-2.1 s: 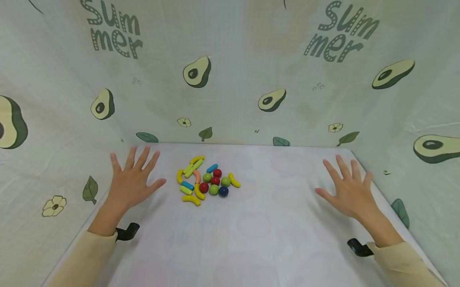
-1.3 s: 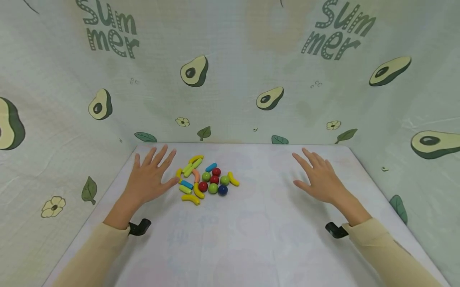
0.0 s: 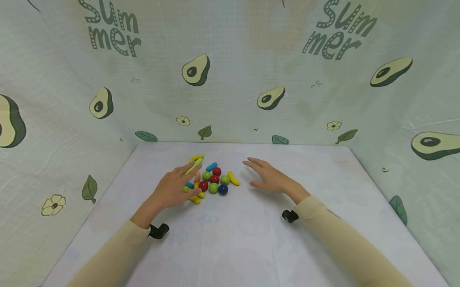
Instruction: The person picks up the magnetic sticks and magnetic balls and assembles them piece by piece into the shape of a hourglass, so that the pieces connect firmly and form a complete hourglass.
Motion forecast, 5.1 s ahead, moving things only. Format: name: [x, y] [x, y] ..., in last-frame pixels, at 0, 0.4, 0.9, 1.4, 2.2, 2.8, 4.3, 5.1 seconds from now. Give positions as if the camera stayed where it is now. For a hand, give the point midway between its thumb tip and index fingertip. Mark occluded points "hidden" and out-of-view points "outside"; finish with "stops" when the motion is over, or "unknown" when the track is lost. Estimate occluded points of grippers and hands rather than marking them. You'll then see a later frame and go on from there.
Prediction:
yellow curved magnetic stick: [233, 179] [233, 179] [233, 179] [233, 179] [233, 181] [236, 181] [245, 183] [253, 183]
red magnetic ball: [203, 186] [203, 186] [203, 186] [203, 186] [203, 186] [203, 186] [205, 182] [221, 175]
left hand: [200, 179] [204, 181] [205, 185] [204, 188] [205, 188] [204, 188] [206, 185] [223, 177]
right hand: [248, 174] [238, 175] [231, 178] [234, 181] [235, 182] [236, 183] [246, 185] [255, 185]

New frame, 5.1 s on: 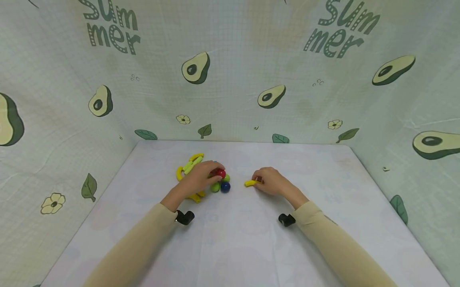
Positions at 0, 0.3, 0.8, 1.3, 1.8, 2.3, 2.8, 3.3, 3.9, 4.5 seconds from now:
yellow curved magnetic stick: [253, 183] [259, 182] [270, 182] [271, 182] [270, 182] [269, 182] [269, 184] [271, 189] [272, 191] [273, 195]
red magnetic ball: [221, 174] [227, 173] [231, 173] [245, 177] [253, 181] [256, 182] [258, 182] [259, 181] stops
left hand: [223, 176] [229, 175] [234, 175] [249, 179] [258, 182] stops
right hand: [255, 185] [263, 184] [275, 185] [276, 185] [276, 185] [274, 185] [273, 187] [269, 187] stops

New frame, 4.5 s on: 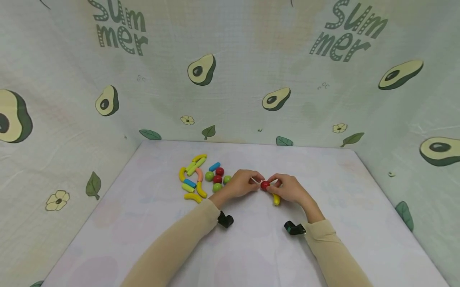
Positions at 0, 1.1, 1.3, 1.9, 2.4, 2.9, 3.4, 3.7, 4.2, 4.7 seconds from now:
pink curved magnetic stick: [201, 174] [201, 174] [201, 174] [201, 174] [202, 177] [202, 173] [205, 167] [217, 167] [243, 169] [256, 175]
left hand: [263, 185] [211, 170] [206, 174] [203, 179] [203, 181] [202, 176] [205, 169] [218, 169] [243, 172] [257, 178]

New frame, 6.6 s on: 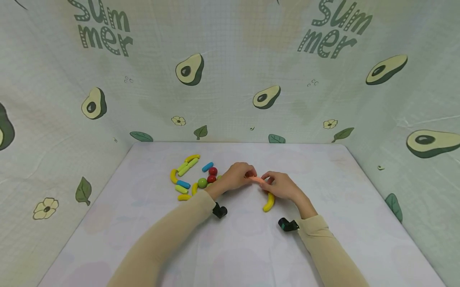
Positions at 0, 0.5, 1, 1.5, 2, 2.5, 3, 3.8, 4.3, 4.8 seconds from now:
dark blue magnetic ball: [222, 189] [222, 189] [222, 189] [222, 189] [222, 189] [226, 188] [241, 188] [247, 185] [247, 182] [250, 182]
left hand: [257, 181] [259, 181] [245, 174] [228, 183] [226, 192] [229, 191] [244, 190] [251, 186] stops

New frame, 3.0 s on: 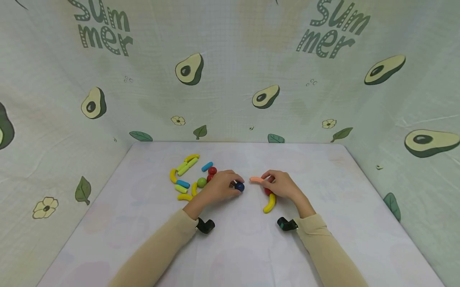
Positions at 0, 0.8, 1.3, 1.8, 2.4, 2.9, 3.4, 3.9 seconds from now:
yellow curved magnetic stick: [271, 204] [271, 205] [270, 206] [268, 208] [263, 213] stops
red magnetic ball: [268, 191] [268, 191] [268, 192] [270, 194] [270, 200] stops
pink curved magnetic stick: [257, 180] [258, 180] [258, 181] [260, 181] [268, 192] stops
dark blue magnetic ball: [240, 187] [246, 184] [247, 181] [249, 181] [255, 181] stops
left hand: [243, 190] [250, 185] [250, 184] [252, 183] [255, 183] [256, 183] [244, 178] [217, 177]

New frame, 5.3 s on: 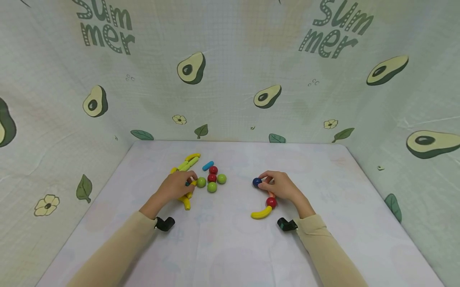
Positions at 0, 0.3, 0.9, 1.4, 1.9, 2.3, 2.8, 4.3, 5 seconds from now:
red magnetic ball: [271, 203] [271, 203] [271, 202] [271, 202] [271, 203] [271, 203] [270, 203] [269, 208] [271, 213]
pink curved magnetic stick: [270, 194] [270, 194] [270, 194] [270, 194] [271, 195] [271, 194] [271, 195] [274, 198] [277, 202]
dark blue magnetic ball: [257, 183] [257, 183] [257, 183] [257, 182] [257, 183] [258, 182] [258, 182] [267, 188] [269, 191]
yellow curved magnetic stick: [192, 188] [192, 187] [191, 179] [209, 170] [235, 172] [244, 176] [249, 178] [254, 178] [258, 181]
left hand: [195, 186] [195, 186] [195, 176] [212, 172] [239, 173] [248, 177] [252, 179] [253, 180] [256, 182]

